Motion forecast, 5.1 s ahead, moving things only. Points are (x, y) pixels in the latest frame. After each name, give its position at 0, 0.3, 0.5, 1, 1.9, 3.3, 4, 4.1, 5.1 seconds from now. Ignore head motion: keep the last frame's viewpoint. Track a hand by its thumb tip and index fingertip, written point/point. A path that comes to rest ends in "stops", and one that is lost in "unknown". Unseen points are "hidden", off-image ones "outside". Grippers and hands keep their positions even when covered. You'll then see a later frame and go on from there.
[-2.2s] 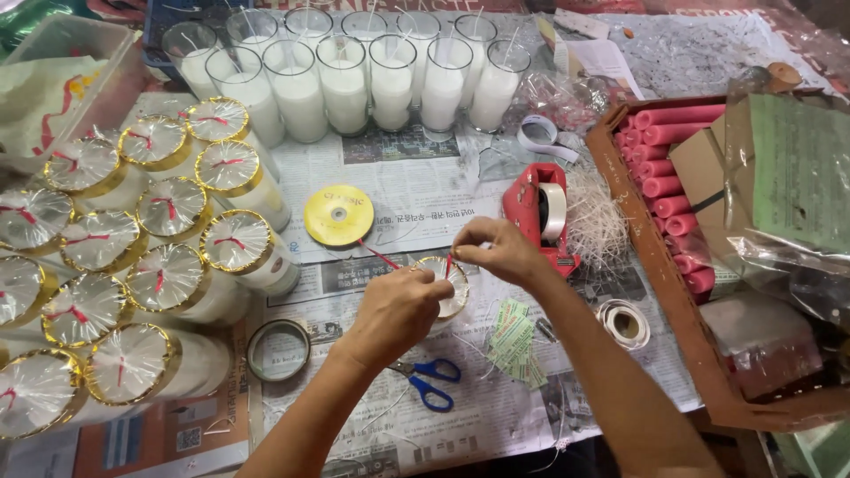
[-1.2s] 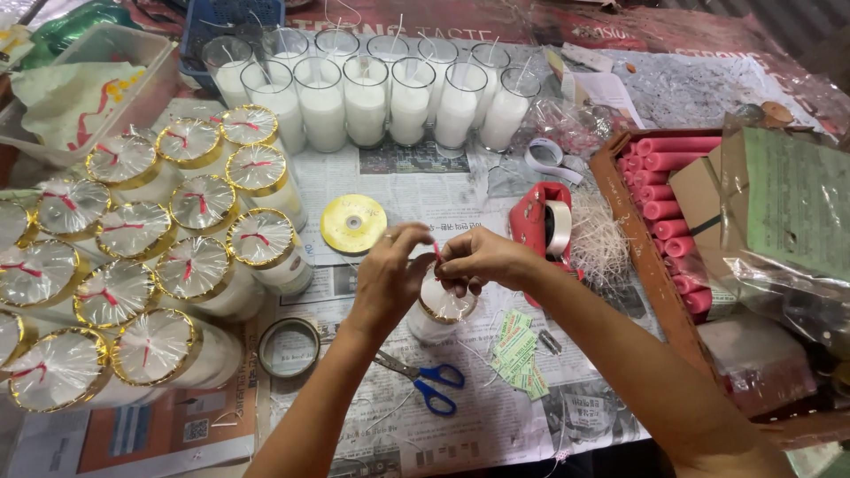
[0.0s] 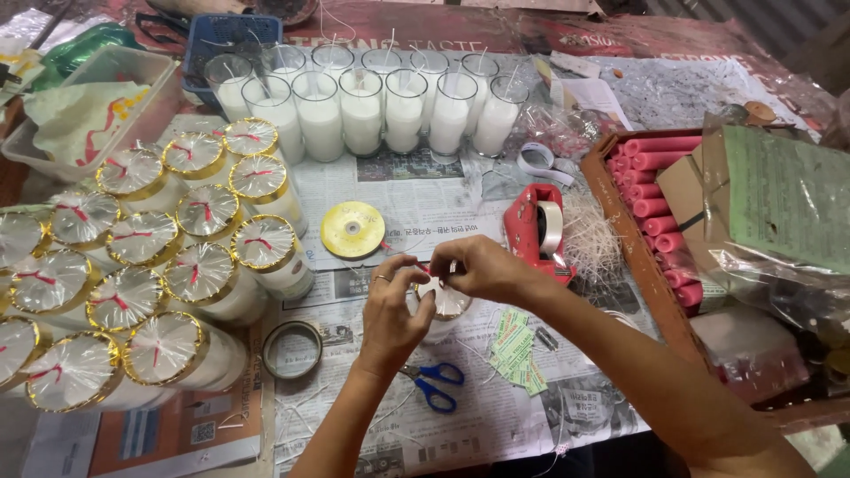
blue-handled scissors: (424, 378) (424, 378) (424, 378) (424, 378) (424, 378) (462, 347) (438, 309) (435, 308) (432, 301)
thin red ribbon: (426, 267) (431, 266) (437, 272) (433, 253) (443, 278) (423, 270) stops
wrapped glass candle with gold rim: (441, 304) (441, 304) (441, 304) (441, 304) (440, 303) (428, 287) stops
left hand: (430, 295)/(425, 286) (437, 293)/(434, 268) (439, 282)/(438, 272) (439, 281)/(435, 293) (442, 319)/(447, 265) (417, 269)/(408, 274) (412, 270)/(406, 281) stops
right hand: (444, 282)/(433, 280) (441, 279)/(436, 274) (441, 281)/(435, 273) (440, 260)/(434, 262) (475, 326)/(463, 328) (481, 361)/(459, 354) (449, 323)/(435, 325) (447, 321)/(435, 324) (448, 313)/(429, 314)

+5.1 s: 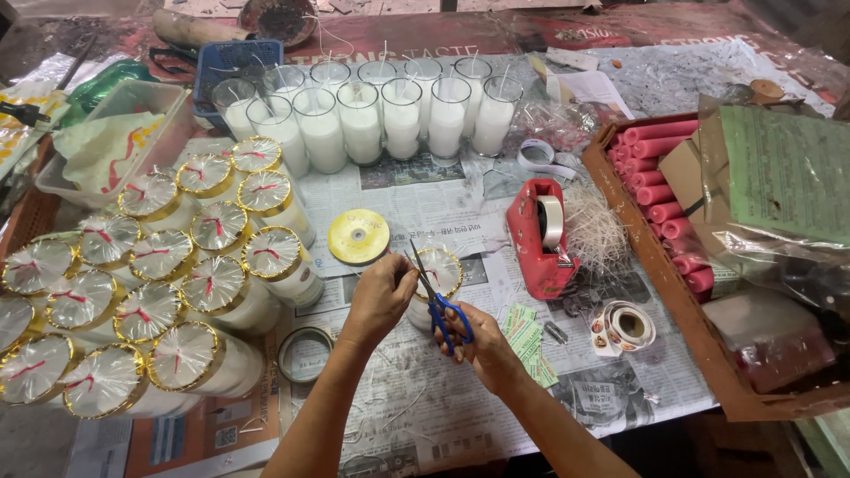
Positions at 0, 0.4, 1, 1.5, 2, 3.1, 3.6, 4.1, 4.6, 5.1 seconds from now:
blue-handled scissors: (437, 300) (440, 298) (524, 328) (518, 315) (486, 287) (469, 277) (467, 272) (464, 276) (462, 272) (475, 260)
left hand: (414, 272)/(411, 283) (412, 273)/(409, 283) (451, 278)/(427, 245) (449, 268)/(441, 259) (439, 257)/(440, 253) (436, 256)/(436, 260) (438, 257)/(438, 258) (444, 255)/(441, 259) (442, 249)/(441, 253) (441, 244)/(441, 239)
right hand: (452, 310)/(434, 313) (453, 306)/(437, 309) (536, 340)/(524, 338) (524, 339)/(518, 314) (500, 312)/(493, 274) (477, 296)/(471, 265) (482, 288)/(474, 264) (473, 292)/(469, 261) (474, 287)/(468, 264) (484, 276)/(472, 247)

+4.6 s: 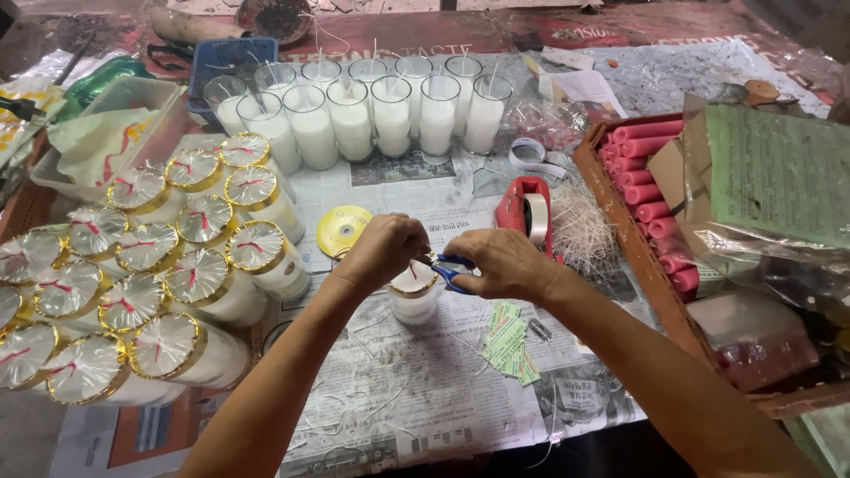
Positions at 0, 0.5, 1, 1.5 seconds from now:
blue-handled scissors: (442, 267) (454, 256) (464, 384) (410, 362)
left hand: (424, 244)/(423, 248) (420, 239)/(420, 234) (397, 317)/(376, 262) (427, 299)/(405, 234)
right hand: (453, 282)/(449, 259) (462, 271)/(452, 242) (457, 402)/(468, 386) (414, 366)/(418, 364)

